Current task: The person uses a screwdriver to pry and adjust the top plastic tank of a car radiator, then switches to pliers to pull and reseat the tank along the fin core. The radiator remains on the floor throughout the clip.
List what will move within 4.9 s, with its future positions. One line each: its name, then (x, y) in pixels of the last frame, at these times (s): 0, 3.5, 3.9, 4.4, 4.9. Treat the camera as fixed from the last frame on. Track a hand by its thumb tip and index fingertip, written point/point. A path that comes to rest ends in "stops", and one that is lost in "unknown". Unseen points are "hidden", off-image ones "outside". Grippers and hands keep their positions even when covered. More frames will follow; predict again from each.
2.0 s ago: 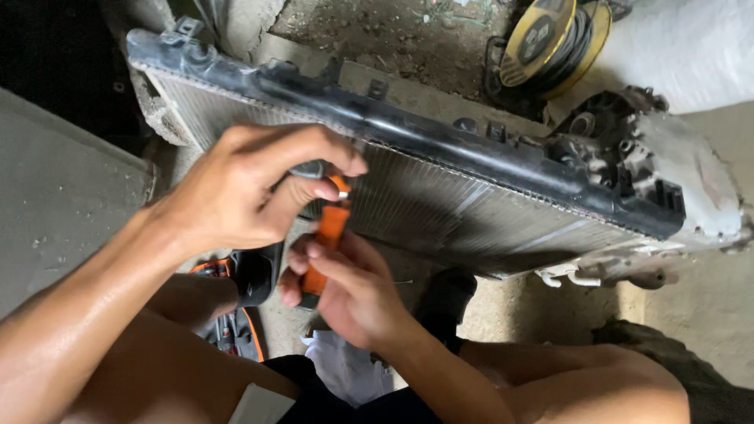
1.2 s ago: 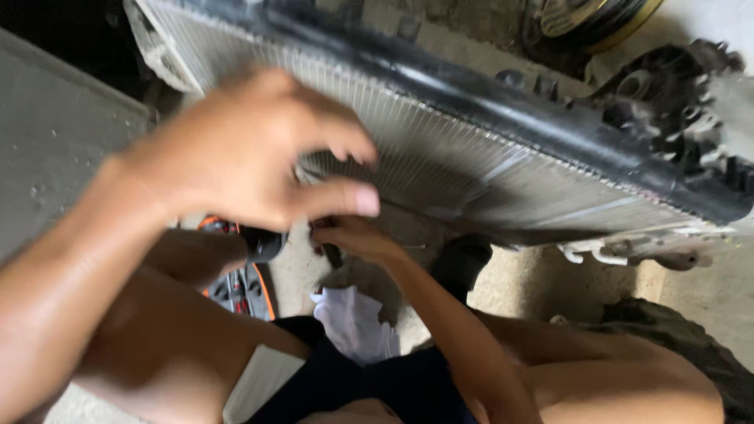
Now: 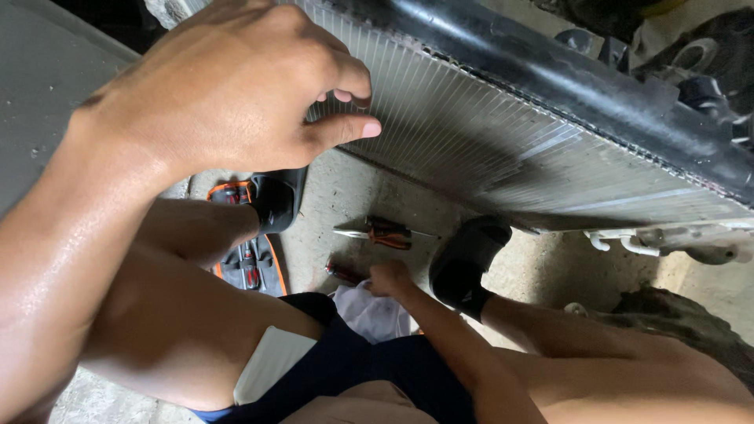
orange-handled combination pliers: hidden (617, 423) (471, 218) (365, 137) (367, 140)
left hand: (361, 135)/(348, 108) (422, 72)/outside (369, 71)/outside (367, 90)/(375, 101) (356, 95)/(374, 130)
right hand: (357, 285)/(372, 278) outside/(577, 401) (467, 320)/(434, 218) (333, 223)/(336, 139) (310, 262)/(361, 171)

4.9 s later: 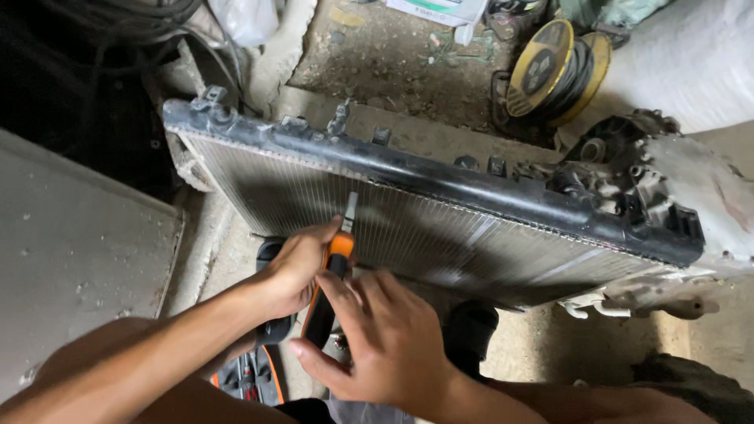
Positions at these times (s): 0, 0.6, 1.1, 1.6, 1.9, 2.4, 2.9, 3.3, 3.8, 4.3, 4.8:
orange-handled combination pliers: (338, 252) (392, 251) (374, 242) (370, 248) (371, 253) (325, 252) (359, 225) (384, 210) (346, 241) (309, 219) (369, 199)
left hand: (333, 221)/(350, 244) (392, 247)/(404, 256) (376, 213)/(397, 220) (370, 216)/(391, 229) (373, 212)/(388, 232) (344, 248)/(349, 221) (363, 194)/(391, 139) (349, 181)/(387, 141) (385, 213)/(400, 153) (383, 218)/(406, 161) (388, 221)/(418, 170)
right hand: (292, 346)/(325, 273) (422, 213)/(416, 197) (378, 183)/(385, 162) (359, 192)/(367, 173) (358, 190)/(361, 172) (306, 251)/(332, 210) (344, 214)/(363, 183) (318, 253)/(328, 244) (321, 229)/(338, 186) (294, 207)/(322, 161) (295, 237)/(303, 217)

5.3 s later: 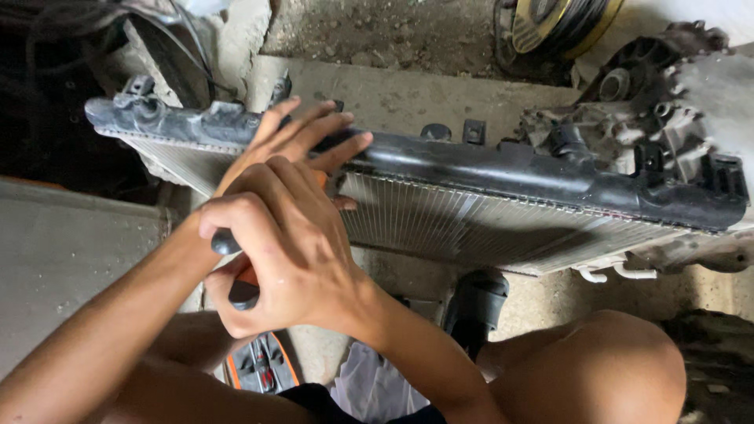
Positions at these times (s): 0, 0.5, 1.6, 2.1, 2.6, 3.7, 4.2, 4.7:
orange-handled combination pliers: (245, 276) (276, 264) (330, 221) (343, 194) (330, 204) (262, 299) (310, 214) (303, 208)
left hand: (355, 207)/(369, 139) (362, 206)/(379, 141) (344, 209)/(379, 172) (353, 217)/(367, 162) (340, 213)/(358, 168) (329, 212)/(336, 162) (325, 212)/(332, 173) (321, 211)/(321, 170)
right hand: (222, 265)/(214, 228) (248, 251)/(242, 203) (253, 326)/(259, 295) (248, 282)/(242, 245) (236, 312)/(251, 276) (238, 285)/(223, 254) (232, 323)/(244, 287) (223, 296)/(204, 267)

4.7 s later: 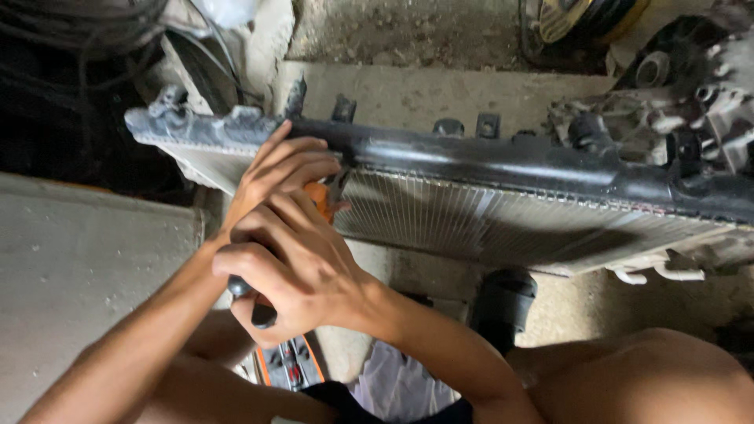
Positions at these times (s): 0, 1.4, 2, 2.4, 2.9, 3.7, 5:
orange-handled combination pliers: (313, 203) (298, 213) (279, 286) (406, 307) (403, 333) stops
screwdriver with dark red and black handle: (418, 299) (418, 299) (418, 299) (418, 299) (426, 303) (425, 303) (436, 301)
left hand: (338, 208)/(336, 168) (336, 210)/(329, 182) (292, 227)/(330, 182) (330, 201)/(354, 158) (354, 185)/(348, 165) (375, 181)/(385, 158) (445, 200)/(439, 189)
right hand: (242, 288)/(222, 259) (220, 292)/(235, 271) (225, 395)/(210, 361) (356, 322)/(355, 294) (398, 322)/(396, 300) (392, 313)/(391, 303) (392, 308)/(402, 302)

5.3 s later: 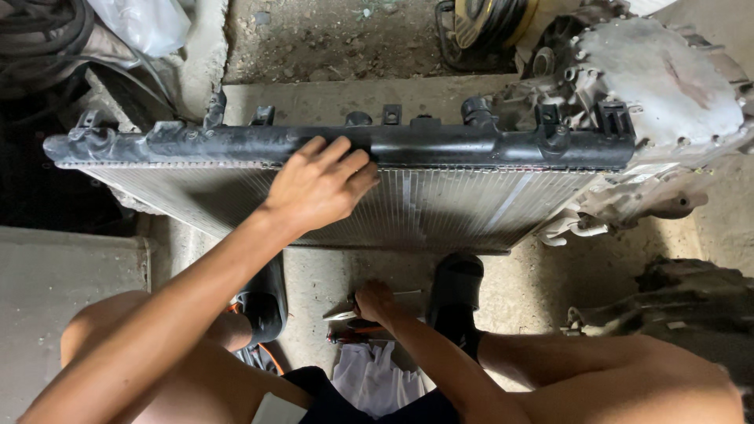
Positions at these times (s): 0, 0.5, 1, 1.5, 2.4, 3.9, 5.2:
screwdriver with dark red and black handle: (391, 293) (393, 292) (396, 292) (401, 292) (393, 301) hidden (299, 106)
left hand: (369, 184)/(364, 172) (366, 181)/(364, 173) (405, 187)/(408, 173) (407, 181)/(409, 173) (322, 220)/(309, 212) (197, 218)/(189, 201) (236, 147)/(231, 95)
right hand: (353, 310)/(364, 302) (354, 310)/(361, 301) (353, 311)/(364, 303) (355, 312)/(370, 302) (355, 332)/(372, 320) (319, 328)/(340, 321) (264, 58)/(264, 122)

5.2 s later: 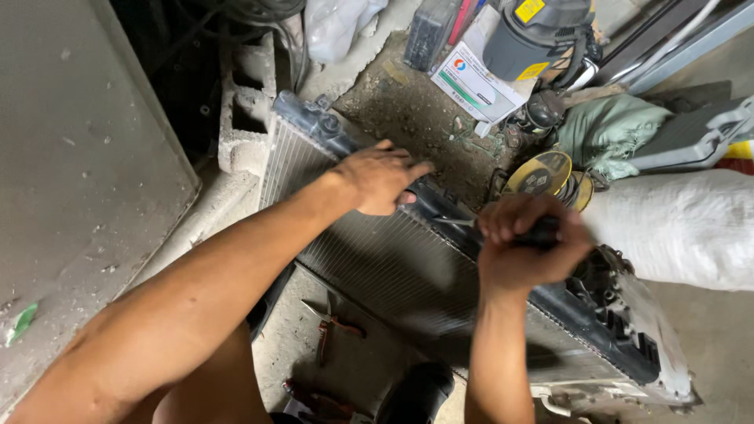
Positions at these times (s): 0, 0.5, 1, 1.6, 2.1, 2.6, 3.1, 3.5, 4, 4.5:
screwdriver with dark red and black handle: (518, 231) (491, 245) (510, 250) (513, 241) (506, 235) (499, 237) (495, 268) (502, 214) (492, 195) (491, 246)
left hand: (408, 201)/(426, 166) (402, 194)/(418, 156) (438, 235)/(441, 193) (430, 226)/(422, 184) (426, 230)/(419, 186) (424, 233)/(421, 186) (426, 244)/(410, 193) (435, 236)/(412, 197) (439, 236)/(423, 189) (429, 241)/(418, 191)
right hand: (586, 224)/(523, 238) (536, 234)/(494, 242) (559, 233)/(514, 250) (566, 237)/(509, 248) (563, 229)/(502, 241) (549, 235)/(484, 237) (493, 242)/(476, 256) (537, 176)/(528, 196) (539, 140)/(531, 166) (486, 214)/(484, 221)

